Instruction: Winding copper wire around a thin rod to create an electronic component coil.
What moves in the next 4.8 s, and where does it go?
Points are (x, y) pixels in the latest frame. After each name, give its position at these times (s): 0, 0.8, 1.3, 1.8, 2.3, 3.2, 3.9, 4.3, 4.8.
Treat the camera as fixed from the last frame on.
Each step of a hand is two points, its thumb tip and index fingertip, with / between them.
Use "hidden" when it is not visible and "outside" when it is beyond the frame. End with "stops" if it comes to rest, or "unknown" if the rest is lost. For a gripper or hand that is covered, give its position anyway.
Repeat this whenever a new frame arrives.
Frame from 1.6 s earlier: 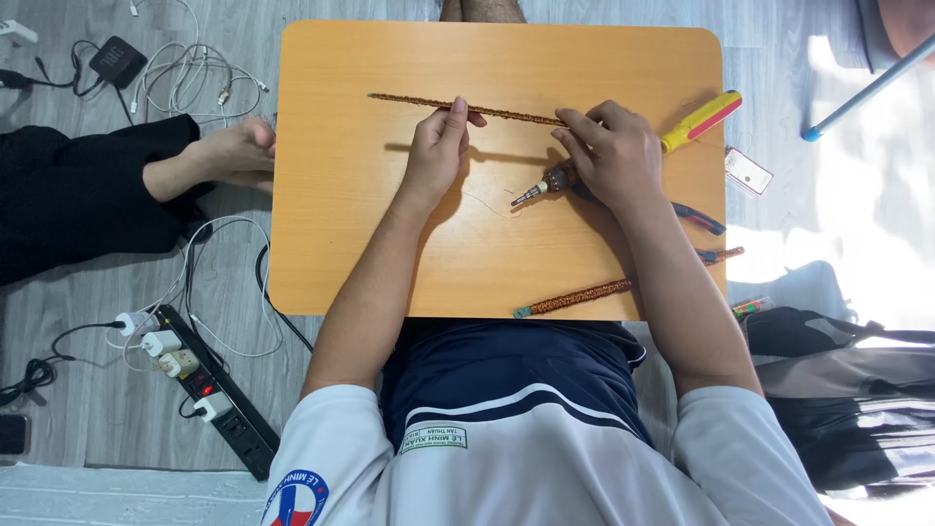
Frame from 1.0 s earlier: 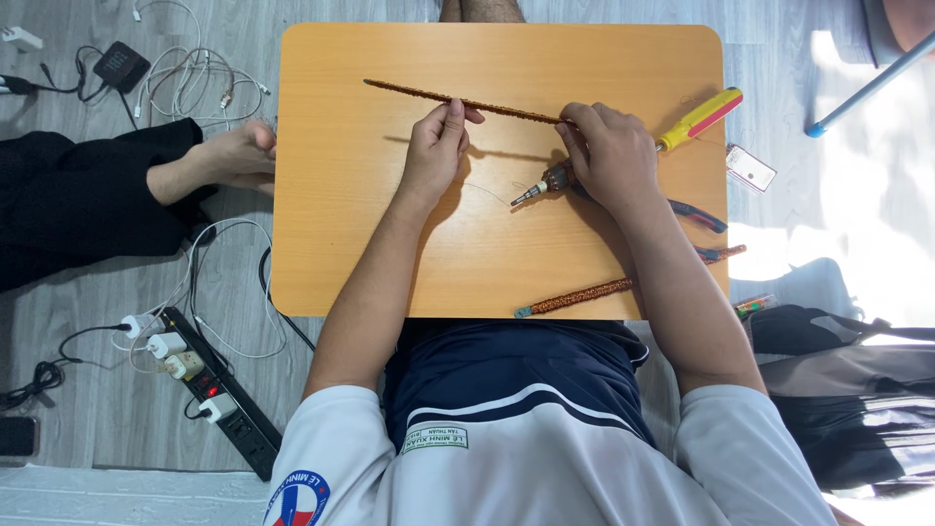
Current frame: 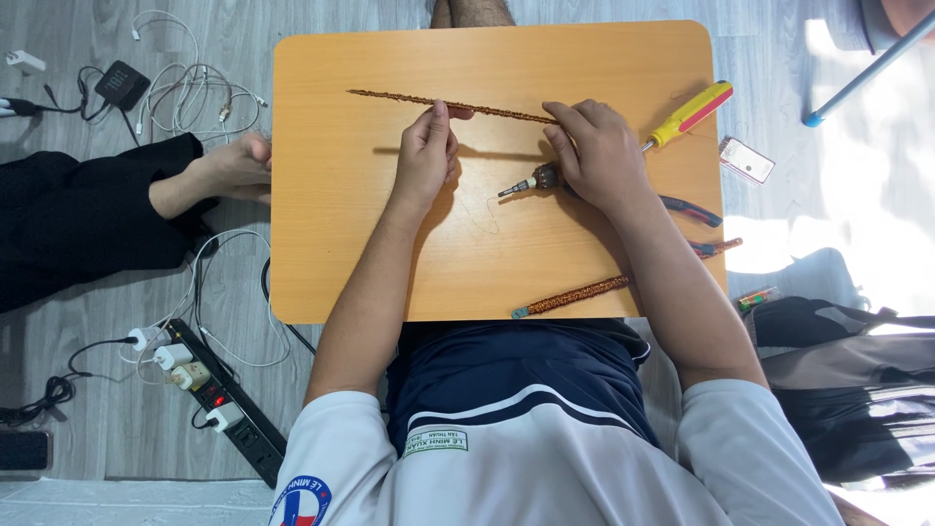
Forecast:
left hand: (437, 103)/(468, 127) (457, 114)/(479, 126) (450, 109)/(476, 125) stops
right hand: (549, 126)/(550, 114) (551, 122)/(554, 106) (545, 133)/(550, 127) (550, 124)/(555, 122) (550, 121)/(561, 120) (542, 133)/(547, 120) (543, 129)/(554, 135) (547, 131)/(560, 128) (547, 131)/(559, 126)

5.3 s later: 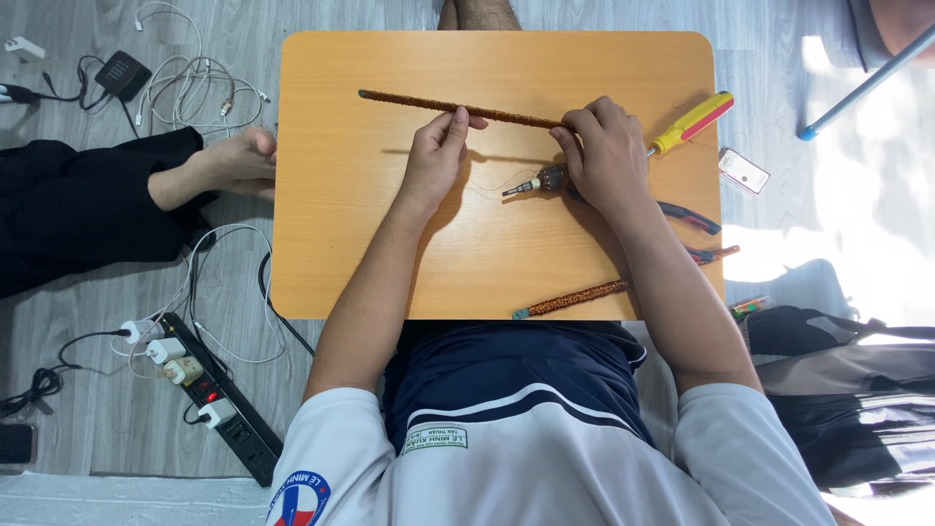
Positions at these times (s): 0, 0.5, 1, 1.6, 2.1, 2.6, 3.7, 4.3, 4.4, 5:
left hand: (461, 110)/(484, 125) (460, 110)/(484, 134) (464, 111)/(486, 121) (466, 116)/(486, 133) (459, 117)/(475, 122) (451, 110)/(475, 118) (447, 113)/(464, 146) stops
right hand: (554, 126)/(567, 125) (557, 123)/(560, 108) (555, 130)/(562, 126) (558, 125)/(562, 123) (554, 130)/(560, 132) (551, 132)/(561, 128) (557, 129)/(559, 127) (548, 130)/(545, 128) (549, 130)/(546, 129) (550, 132)/(556, 135)

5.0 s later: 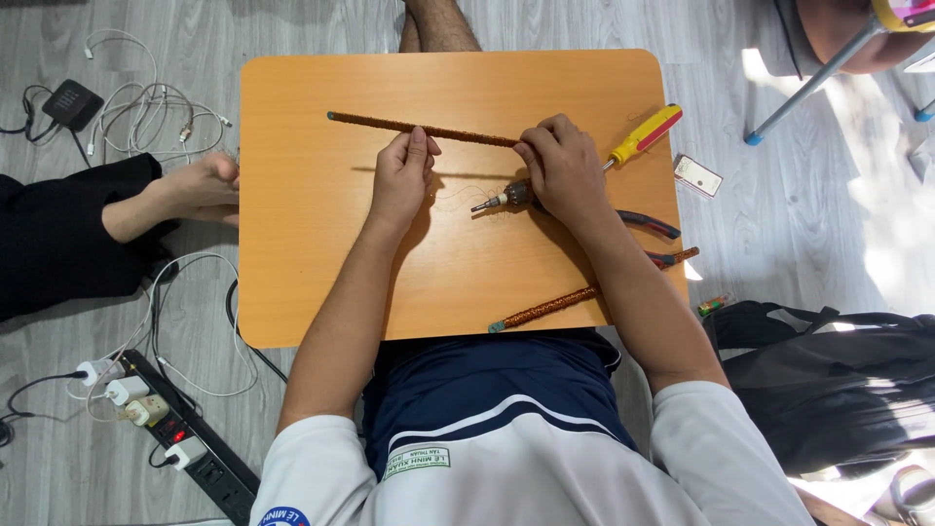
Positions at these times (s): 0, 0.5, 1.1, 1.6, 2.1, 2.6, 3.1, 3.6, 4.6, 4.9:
thin rod wound with copper wire: (456, 134) (461, 134) (463, 132) (466, 129) (477, 132) (473, 137) (480, 126) stops
left hand: (415, 128)/(436, 152) (417, 132)/(440, 155) (429, 137)/(449, 137) (433, 137)/(451, 143) (432, 134)/(446, 142) (423, 129)/(442, 148) (441, 144)/(452, 146) stops

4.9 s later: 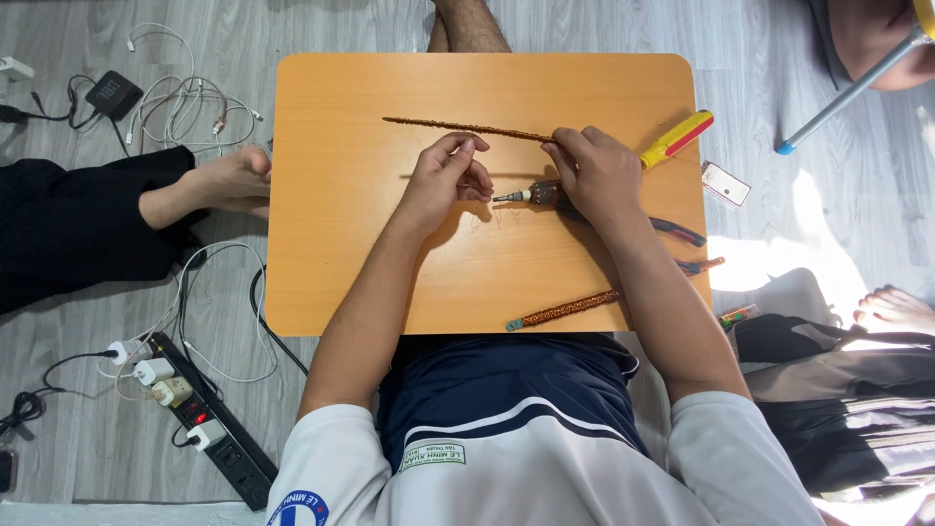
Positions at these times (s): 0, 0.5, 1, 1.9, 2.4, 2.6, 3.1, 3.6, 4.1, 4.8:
thin rod wound with copper wire: (505, 133) (511, 123) (516, 132) (515, 136) (526, 134) stops

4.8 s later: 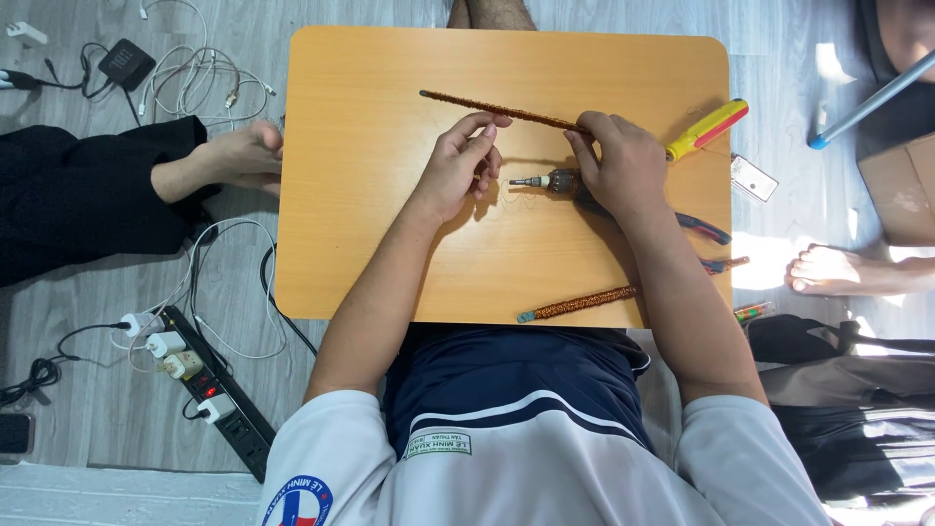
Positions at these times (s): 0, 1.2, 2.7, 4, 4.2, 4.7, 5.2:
thin rod wound with copper wire: (544, 120) (548, 124) (532, 130) (546, 117) (549, 115) (573, 115) (570, 108)
left hand: (489, 126)/(503, 122) (480, 127)/(496, 134) (459, 125)/(471, 151) (468, 123)/(486, 119) (472, 120)/(488, 116) (492, 121)/(507, 120) (502, 110)/(517, 113)
right hand: (571, 130)/(582, 127) (572, 129)/(583, 126) (563, 138)/(569, 128) (572, 127)/(579, 113) (575, 124)/(581, 110) (595, 119)/(599, 110) (599, 120)/(597, 106)

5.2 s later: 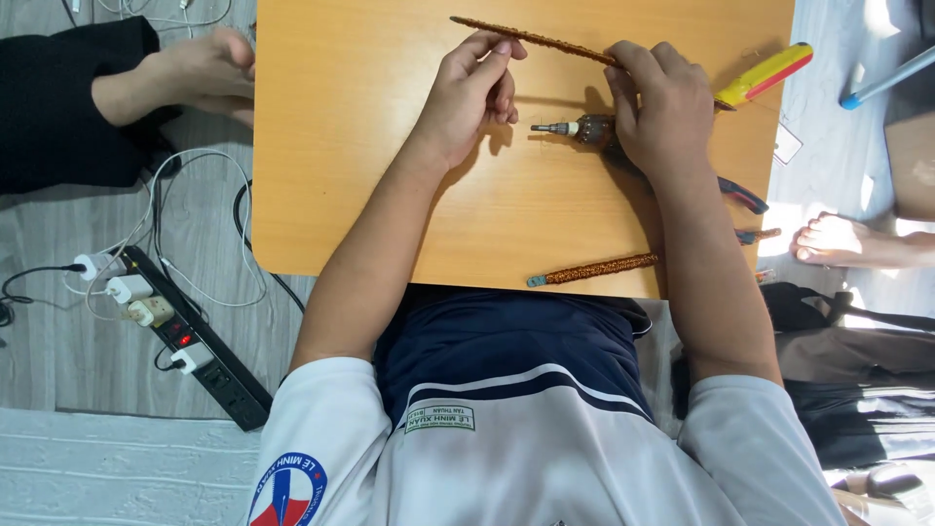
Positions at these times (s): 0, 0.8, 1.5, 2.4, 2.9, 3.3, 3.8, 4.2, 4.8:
thin rod wound with copper wire: (584, 53) (607, 53) (608, 52) (600, 64) (588, 74) (570, 82) (569, 90) (558, 89) (574, 77)
left hand: (506, 49)/(523, 55) (517, 48)/(535, 51) (512, 50)/(535, 57) (515, 64)/(534, 75) (501, 63)/(511, 86) (466, 53)/(485, 95) (476, 54)/(488, 92) (468, 62)/(478, 93) (479, 62)/(499, 93)
right hand: (615, 69)/(615, 51) (624, 60)/(638, 53) (623, 56)/(634, 48) (613, 80)/(623, 62) (605, 82)/(619, 73) (583, 91)/(592, 68) (584, 94)/(590, 84) (613, 338)/(610, 254) (619, 77)/(645, 41)

